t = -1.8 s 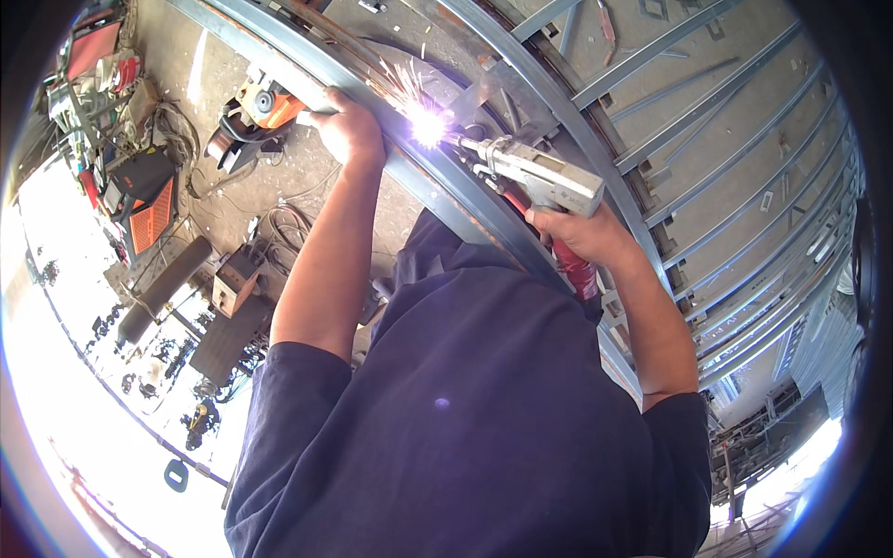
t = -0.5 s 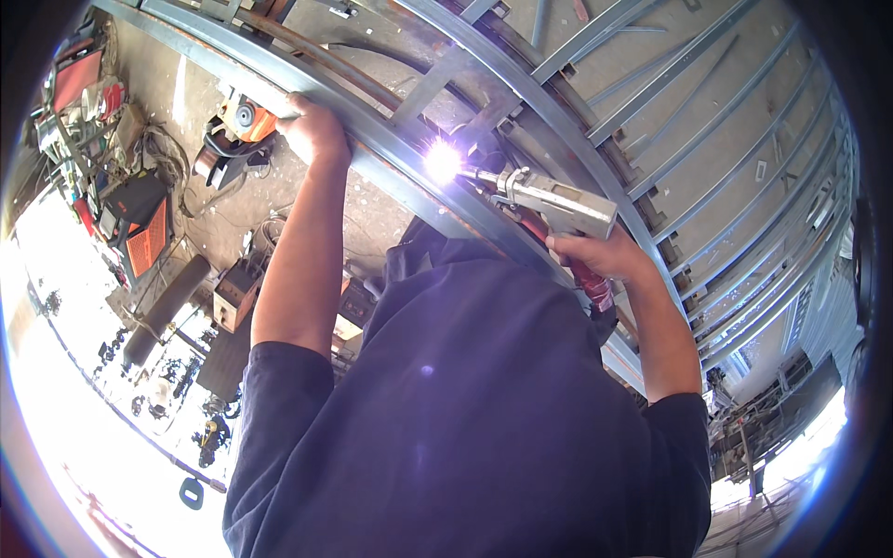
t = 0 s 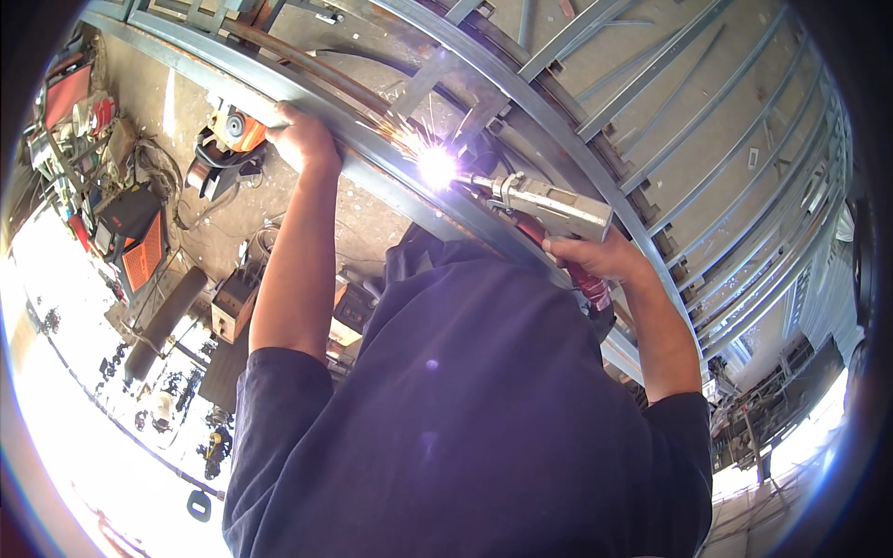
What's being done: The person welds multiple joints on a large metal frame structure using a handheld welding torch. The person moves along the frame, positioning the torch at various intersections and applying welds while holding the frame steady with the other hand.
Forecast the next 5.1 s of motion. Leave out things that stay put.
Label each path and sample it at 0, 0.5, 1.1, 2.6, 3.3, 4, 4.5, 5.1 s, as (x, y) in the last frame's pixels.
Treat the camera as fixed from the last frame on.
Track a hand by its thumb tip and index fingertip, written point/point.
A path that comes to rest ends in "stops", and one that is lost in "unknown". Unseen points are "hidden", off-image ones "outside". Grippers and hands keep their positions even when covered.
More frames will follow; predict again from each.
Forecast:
silver handheld welding torch: (558, 209) (640, 279) (717, 311) (701, 264) (702, 270) (703, 294) stops
left hand: (279, 103)/(275, 125) (276, 103)/(280, 118) (676, 189)/(674, 160) (666, 181)/(655, 160) (665, 181)/(655, 158) (682, 224)/(687, 185) stops
right hand: (548, 246)/(541, 211) (615, 310)/(618, 276) (704, 340)/(705, 310) (695, 295)/(685, 264) (697, 300)/(688, 272) (697, 320)/(690, 298) stops

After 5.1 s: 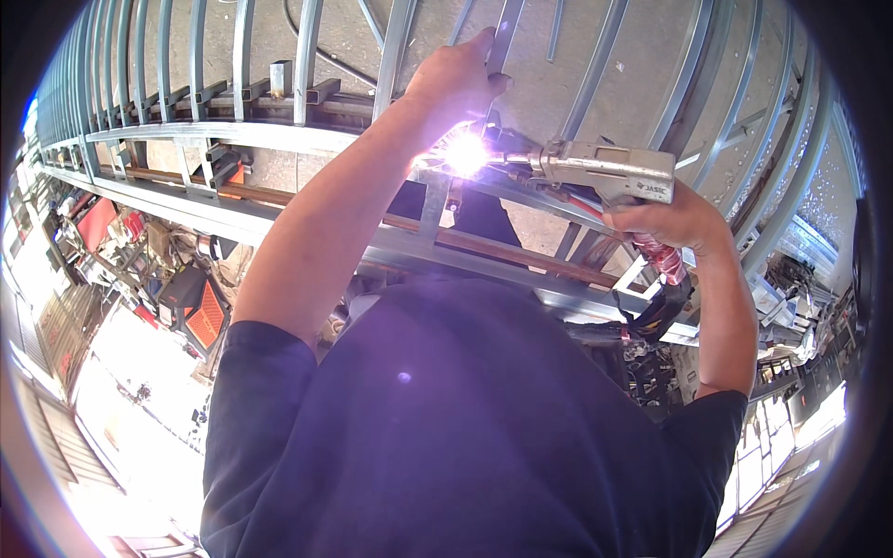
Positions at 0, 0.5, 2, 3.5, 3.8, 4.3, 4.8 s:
silver handheld welding torch: (614, 172) (618, 176) (663, 207) (668, 215) (670, 218) (703, 303) (640, 350)
left hand: (502, 84)/(487, 35) (506, 84)/(486, 35) (573, 92)/(556, 41) (574, 92)/(551, 41) (572, 91)/(552, 42) (374, 124)/(347, 110) (421, 194)/(366, 155)
right hand: (609, 222)/(598, 178) (614, 225)/(601, 185) (654, 255)/(649, 216) (662, 259)/(652, 219) (664, 263)/(656, 229) (696, 345)/(686, 298) (613, 389)/(627, 334)

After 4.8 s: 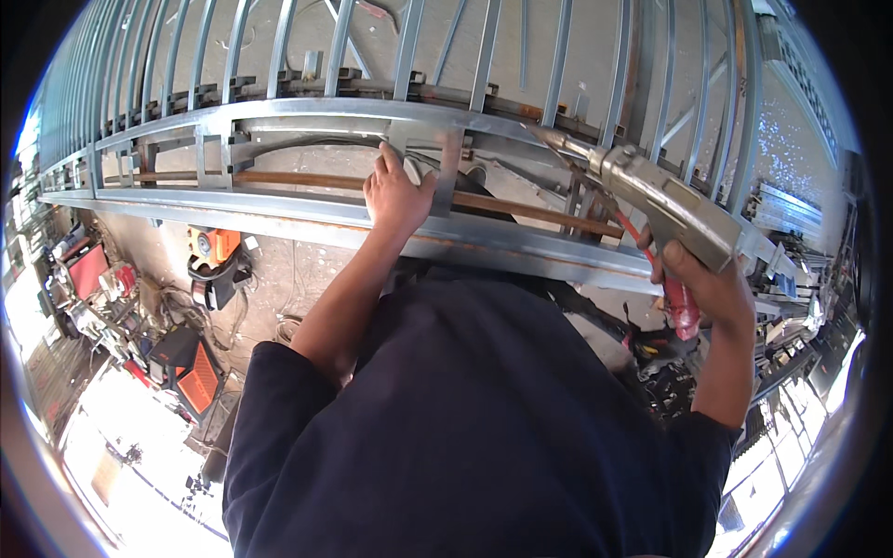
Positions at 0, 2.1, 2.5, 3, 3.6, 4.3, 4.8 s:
silver handheld welding torch: (670, 206) (454, 200) (460, 203) (489, 237) (509, 242) (503, 215) (502, 214)
left hand: (433, 176)/(380, 144) (415, 159)/(403, 159) stops
right hand: (665, 245)/(653, 211) (461, 228)/(452, 167) (468, 232)/(460, 169) (485, 264)/(489, 200) (511, 267)/(509, 208) (512, 243)/(505, 184) (513, 244)/(504, 184)

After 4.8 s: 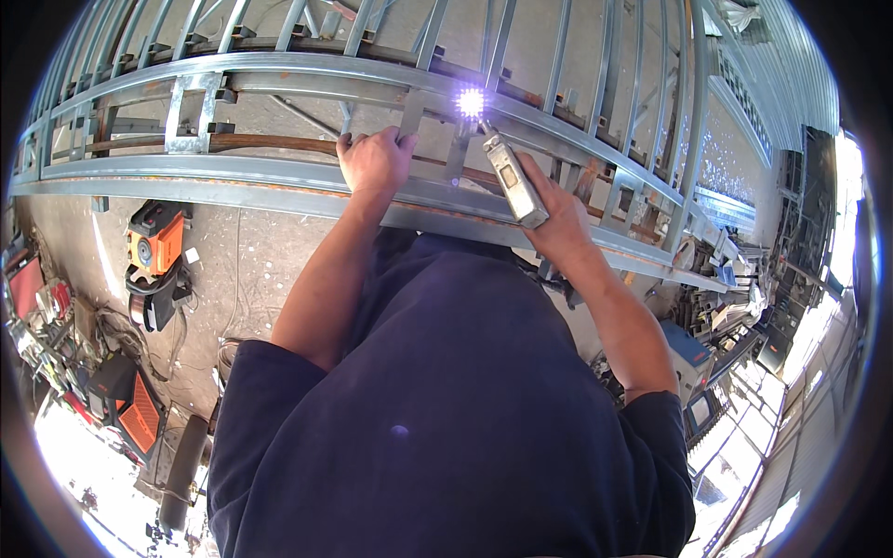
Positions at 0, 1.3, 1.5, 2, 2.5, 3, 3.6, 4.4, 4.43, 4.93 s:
silver handheld welding torch: (515, 183) (582, 176) (526, 150) (492, 138) (491, 141) (495, 143) (540, 140) (546, 164) stops
right hand: (521, 213)/(521, 151) (589, 209)/(572, 158) (537, 187)/(516, 158) (505, 171)/(481, 157) (504, 172)/(482, 161) (509, 177)/(485, 158) (553, 174)/(534, 161) (558, 191)/(536, 177) stops

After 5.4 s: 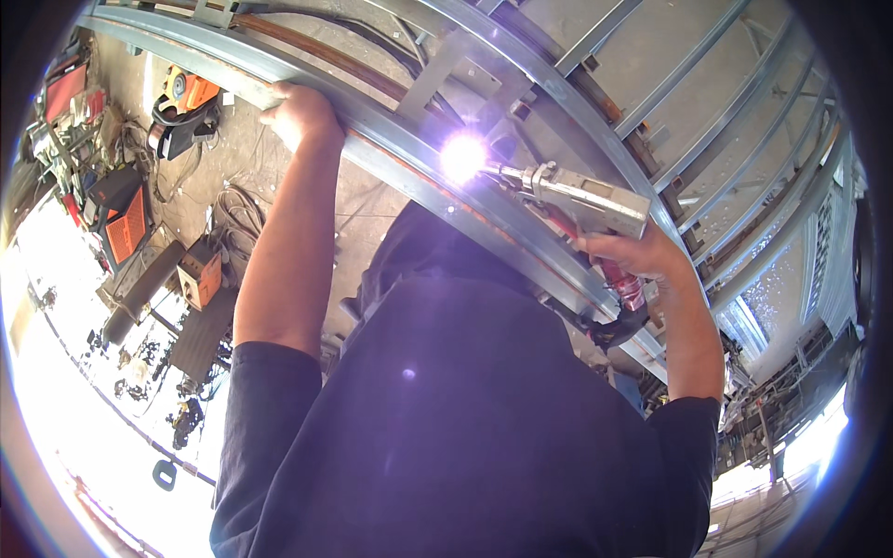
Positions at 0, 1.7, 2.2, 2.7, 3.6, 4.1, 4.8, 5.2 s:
silver handheld welding torch: (592, 202) hidden hidden (760, 488) (736, 239) (726, 228) stops
black sleeved torch cable: (603, 335) (582, 373) (608, 367) (659, 367) stops
left hand: (277, 83)/(271, 116) (525, 341)/(518, 330) (574, 370)/(581, 345) (591, 298)/(589, 277) (671, 137)/(650, 121) stops

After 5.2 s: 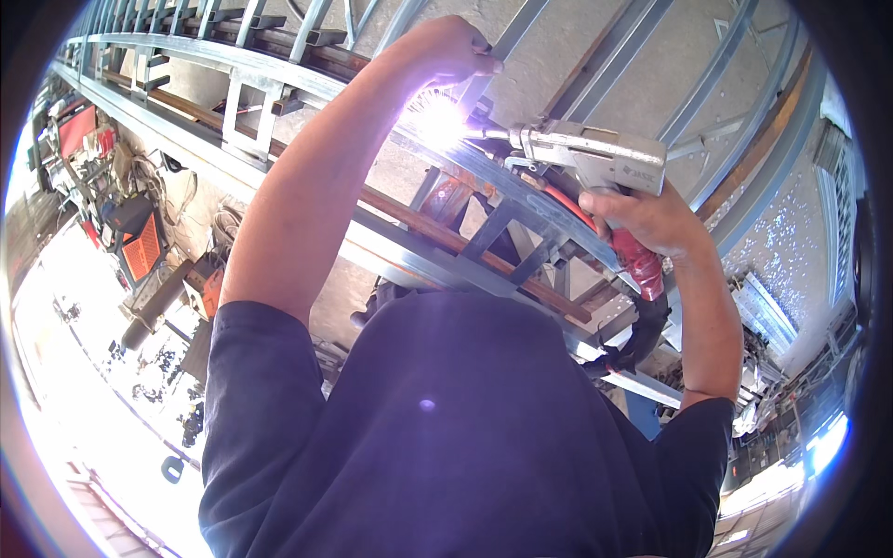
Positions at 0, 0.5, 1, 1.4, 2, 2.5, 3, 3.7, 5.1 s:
silver handheld welding torch: (600, 156) (606, 160) (638, 174) (666, 228) (656, 218) (657, 222) (656, 225) (659, 229) (659, 240)
left hand: (499, 70)/(480, 57) (497, 72)/(482, 57) (497, 68)/(478, 52) (575, 112)/(560, 94) (568, 111)/(556, 86) (565, 110)/(556, 85) (567, 114)/(552, 85) (566, 113)/(553, 86) (453, 165)/(442, 159)
right hand: (580, 200)/(575, 176) (587, 200)/(583, 177) (620, 221)/(616, 195) (648, 263)/(645, 234) (640, 256)/(631, 223) (639, 259)/(630, 225) (637, 263)/(632, 225) (639, 265)/(639, 232) (639, 276)/(638, 239)

